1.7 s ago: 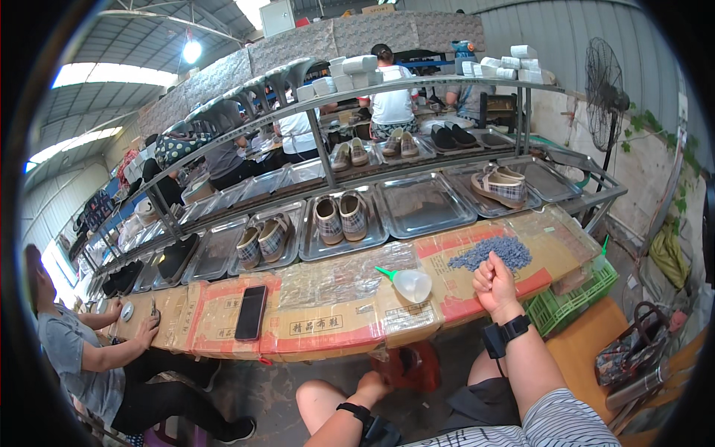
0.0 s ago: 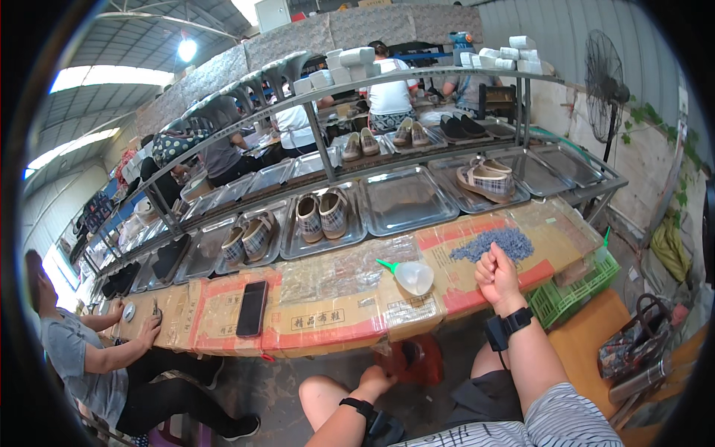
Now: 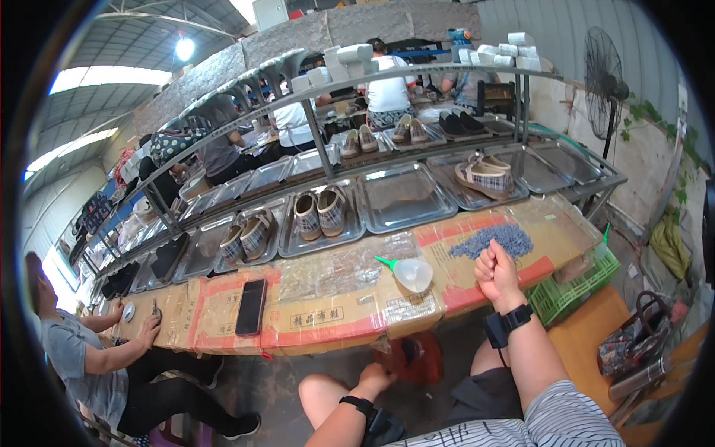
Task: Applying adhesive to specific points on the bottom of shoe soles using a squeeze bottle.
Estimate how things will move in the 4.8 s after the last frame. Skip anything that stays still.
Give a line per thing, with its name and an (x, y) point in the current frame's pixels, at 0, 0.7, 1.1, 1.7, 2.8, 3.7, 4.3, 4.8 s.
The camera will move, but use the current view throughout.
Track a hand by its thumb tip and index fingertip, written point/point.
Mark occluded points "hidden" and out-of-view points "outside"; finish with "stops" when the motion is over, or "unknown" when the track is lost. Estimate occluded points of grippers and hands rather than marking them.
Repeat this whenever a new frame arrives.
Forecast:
loose strip of clear tape: (382, 343) (382, 343) (382, 343) (382, 343) (389, 345) (398, 347) stops
left hand: (396, 375)/(387, 373) (398, 376)/(392, 375) (390, 375)/(389, 374) (400, 376)/(394, 375) (392, 353)/(395, 353) (388, 349)/(391, 354) (391, 352)/(394, 350) (393, 354)/(394, 353)
right hand: (494, 240)/(494, 256) (495, 238)/(495, 254) (496, 237)/(496, 253) (497, 236)/(498, 252) (504, 232)/(504, 250) (509, 229)/(511, 246) (510, 227)/(511, 244) unknown

